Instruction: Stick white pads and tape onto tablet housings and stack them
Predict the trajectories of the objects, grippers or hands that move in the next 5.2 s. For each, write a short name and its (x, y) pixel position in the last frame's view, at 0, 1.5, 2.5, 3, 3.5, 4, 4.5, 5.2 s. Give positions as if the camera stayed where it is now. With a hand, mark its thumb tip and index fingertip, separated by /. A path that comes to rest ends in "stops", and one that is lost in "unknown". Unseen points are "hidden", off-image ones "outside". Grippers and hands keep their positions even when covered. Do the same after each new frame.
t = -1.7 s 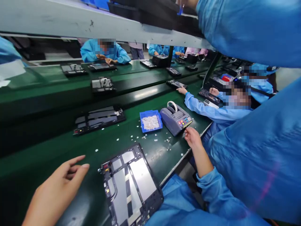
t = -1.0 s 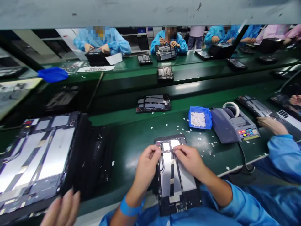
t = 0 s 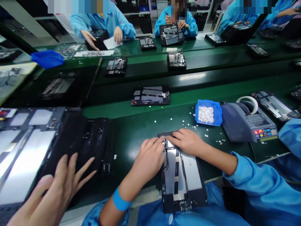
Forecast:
black tablet housing with silver panels: (182, 173) (182, 173) (182, 173) (130, 169) (71, 156) stops
black tablet housing with silver panels: (150, 95) (150, 95) (150, 95) (150, 95) (121, 99) (176, 150) (181, 175) (183, 176)
left hand: (160, 153)/(166, 151) (164, 137)/(165, 141) (161, 148)/(155, 137) (103, 164)/(103, 150) unknown
right hand: (175, 142)/(168, 138) (174, 141)/(169, 138) (189, 140)/(184, 134) (166, 140)/(161, 131) (129, 98)/(133, 99) (201, 189)/(192, 170) (206, 176)/(201, 167) (170, 143)/(167, 145)

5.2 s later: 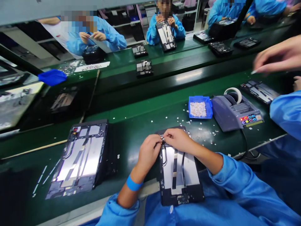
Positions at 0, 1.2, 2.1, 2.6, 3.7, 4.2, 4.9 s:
right hand: (165, 139)/(162, 141) (168, 138)/(168, 141) (167, 143)/(167, 146) (202, 111)/(202, 113) (189, 120)/(189, 124) (167, 135)/(169, 140) (169, 140)/(166, 140)

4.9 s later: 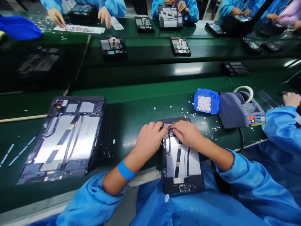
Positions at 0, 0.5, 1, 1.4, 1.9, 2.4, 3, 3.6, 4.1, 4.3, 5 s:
black tablet housing with silver panels: (181, 158) (181, 158) (179, 151) (181, 156) stops
short strip of black tape: hidden hidden (249, 127) (246, 128) (171, 134) hidden hidden hidden hidden hidden hidden
left hand: (161, 133)/(166, 129) (161, 132)/(160, 124) (164, 136)/(152, 126) (159, 133)/(147, 121) (168, 130)/(167, 131) (157, 139)/(160, 140) (157, 132)/(159, 135) (161, 125)/(162, 129) (160, 125)/(161, 129) (160, 126)/(161, 129) (162, 128)/(158, 122)
right hand: (173, 130)/(169, 130) (198, 128)/(193, 127) (249, 126)/(242, 129) (245, 127)/(243, 132) (180, 131)/(176, 132) (168, 131)/(162, 128) (170, 129)/(165, 127) (170, 128)/(165, 126) (171, 128)/(165, 126) (171, 128)/(165, 126) (169, 127)/(163, 127)

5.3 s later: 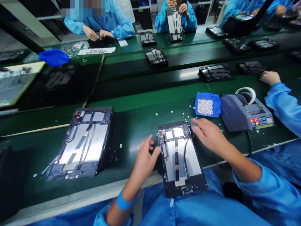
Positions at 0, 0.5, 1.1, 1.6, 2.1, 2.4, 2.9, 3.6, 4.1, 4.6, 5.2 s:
black tablet housing with silver panels: (181, 159) (137, 155) (68, 149) stops
right hand: (192, 127)/(187, 122) (183, 142)/(176, 130) (185, 130)/(182, 125) (176, 130)/(171, 127) (170, 131)/(167, 131) (171, 133)/(162, 130) (172, 135)/(164, 131) (174, 128)/(168, 124) (167, 129)/(164, 129) (168, 132)/(166, 131) (169, 134)/(169, 137)

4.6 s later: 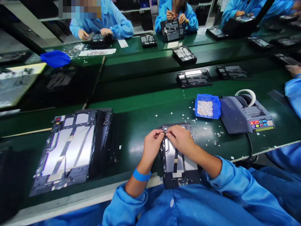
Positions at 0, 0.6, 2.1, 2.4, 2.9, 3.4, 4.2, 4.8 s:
left hand: (164, 133)/(164, 132) (166, 140)/(166, 141) (164, 137)/(165, 138) (165, 137)/(166, 136) (160, 133)/(163, 129) (161, 136)/(165, 130) (165, 127)/(164, 124) (165, 125)/(162, 123)
right hand: (167, 133)/(166, 133) (168, 136)/(168, 139) (185, 121)/(183, 122) (178, 126)/(177, 128) (169, 128)/(171, 132) (168, 127)/(170, 130) (184, 131)/(177, 127) (257, 128)/(256, 134)

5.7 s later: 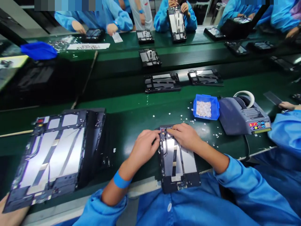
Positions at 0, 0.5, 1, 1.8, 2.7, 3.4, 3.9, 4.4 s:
black tablet housing with silver panels: (179, 159) (179, 159) (179, 159) (179, 159) (180, 157) (40, 161) (32, 165) (32, 165)
left hand: (158, 139)/(159, 142) (162, 134)/(162, 136) (166, 129)/(165, 132) (164, 129)/(164, 130) (166, 159)/(161, 144) (7, 164)/(10, 150) (154, 139)/(164, 133) (157, 139)/(161, 140)
right hand: (175, 133)/(168, 131) (173, 133)/(169, 129) (174, 132)/(168, 129) (173, 132)/(169, 129) (192, 151)/(190, 144) (174, 149)/(168, 143) (169, 132)/(166, 130) (161, 135)/(158, 136)

